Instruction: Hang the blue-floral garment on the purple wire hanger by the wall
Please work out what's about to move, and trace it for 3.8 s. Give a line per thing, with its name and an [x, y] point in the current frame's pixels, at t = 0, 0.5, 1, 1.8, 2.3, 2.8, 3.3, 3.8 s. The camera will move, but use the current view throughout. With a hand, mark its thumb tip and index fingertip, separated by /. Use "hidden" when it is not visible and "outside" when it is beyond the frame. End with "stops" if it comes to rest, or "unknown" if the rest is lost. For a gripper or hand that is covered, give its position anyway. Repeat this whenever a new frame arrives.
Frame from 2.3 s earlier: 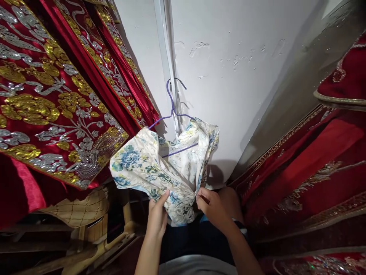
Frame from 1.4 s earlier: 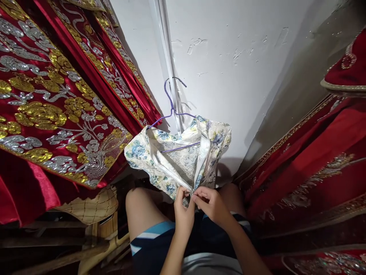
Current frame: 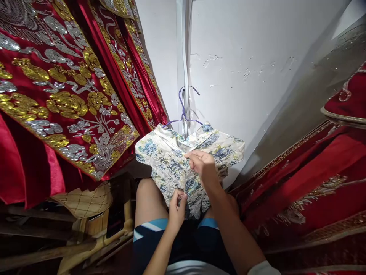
blue-floral white garment: [186, 165] [184, 164] [197, 167] [188, 170] [210, 185] [213, 204] [205, 217] [181, 180]
left hand: [186, 193]/[184, 200] [191, 201]/[190, 207] [191, 146]/[194, 139] [145, 175]/[146, 166] [209, 194]/[211, 198] [194, 193]/[202, 184] [191, 209]/[184, 221] [143, 179]/[145, 181]
right hand: [187, 152]/[186, 158] [191, 135]/[189, 140] [201, 146]/[199, 152] [192, 185]/[192, 191] [198, 185]/[194, 190] [232, 184]/[202, 188] [223, 236]/[219, 224] [201, 149]/[194, 143]

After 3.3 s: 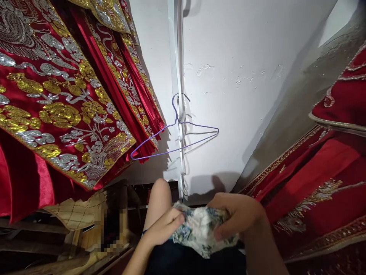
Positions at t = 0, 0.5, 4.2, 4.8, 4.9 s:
blue-floral white garment: [201, 228] [178, 188] [183, 170] [184, 179] [183, 177]
purple wire hanger: [177, 130] [177, 130] [196, 110] [184, 128] [184, 127]
left hand: [187, 219]/[181, 232] [138, 187]/[142, 190] [148, 177]/[160, 170] [172, 199]/[165, 188] [173, 201]/[167, 190]
right hand: [219, 249]/[216, 235] [198, 155]/[191, 149] [247, 143]/[241, 149] [247, 169]/[240, 168] [245, 175]/[240, 175]

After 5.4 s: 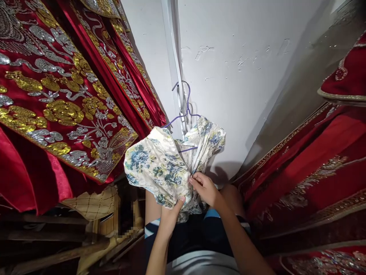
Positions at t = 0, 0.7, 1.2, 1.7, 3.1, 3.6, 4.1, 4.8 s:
blue-floral white garment: [172, 168] [179, 165] [188, 157] [185, 158] [191, 164] [185, 155] [196, 167] [200, 205]
left hand: [184, 196]/[177, 185] [166, 189]/[155, 187] [194, 184]/[194, 185] [193, 185]/[193, 190] [192, 134]/[193, 130] [129, 129]/[132, 130] [155, 162]/[156, 167] [197, 174]/[202, 170]
right hand: [189, 179]/[193, 185] [198, 179]/[201, 185] [194, 184]/[196, 189] [194, 181]/[195, 187] [197, 136]/[197, 140] [195, 158]/[197, 165] [207, 168]/[212, 176] [201, 199]/[192, 199]

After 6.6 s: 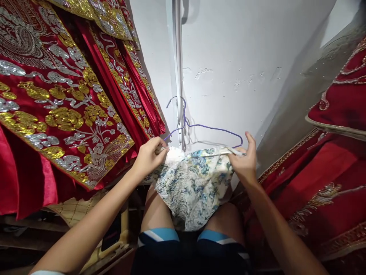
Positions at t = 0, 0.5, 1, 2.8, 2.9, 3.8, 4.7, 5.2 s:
blue-floral white garment: [193, 183] [201, 181] [187, 177] [166, 186] [167, 187] [181, 172] [176, 173] [176, 174]
purple wire hanger: [186, 127] [186, 127] [183, 125] [174, 132] stops
left hand: [169, 149]/[167, 147] [160, 139]/[159, 143] [142, 145]/[143, 144] unknown
right hand: [226, 153]/[239, 135] [227, 149]/[224, 153] [234, 147]/[226, 149] [193, 196]/[193, 205] [186, 197]/[190, 207] [191, 202]/[193, 212] [185, 188]/[189, 191] [190, 186]/[192, 192]

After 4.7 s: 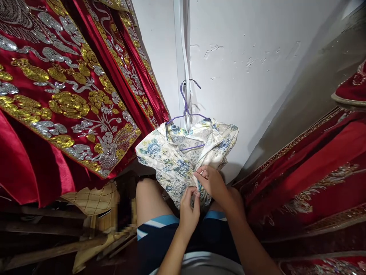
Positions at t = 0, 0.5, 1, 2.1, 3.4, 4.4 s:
blue-floral white garment: [184, 160] [185, 162] [191, 161] [186, 156] [219, 199] [190, 171]
left hand: [197, 194]/[199, 196] [193, 195]/[196, 197] [199, 193]/[199, 196] [127, 153]/[128, 159] [174, 197]/[168, 197] [156, 148]/[157, 147]
right hand: [194, 175]/[197, 177] [199, 172]/[202, 178] [202, 125]/[200, 132] [198, 169]/[199, 174] [246, 194]/[234, 177] [215, 146]/[218, 149]

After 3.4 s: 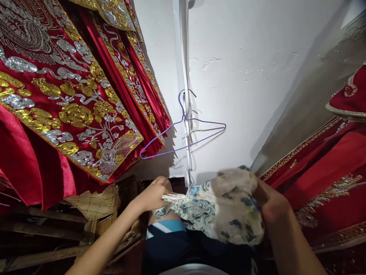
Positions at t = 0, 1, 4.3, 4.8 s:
blue-floral white garment: [217, 208] [189, 178] [195, 185] [183, 172]
purple wire hanger: [184, 128] [184, 128] [216, 140] [186, 122]
left hand: [173, 204]/[168, 203] [155, 154]/[156, 153] unknown
right hand: [244, 204]/[232, 185] [215, 152]/[217, 155] [254, 161]/[248, 163] [246, 143]/[239, 144]

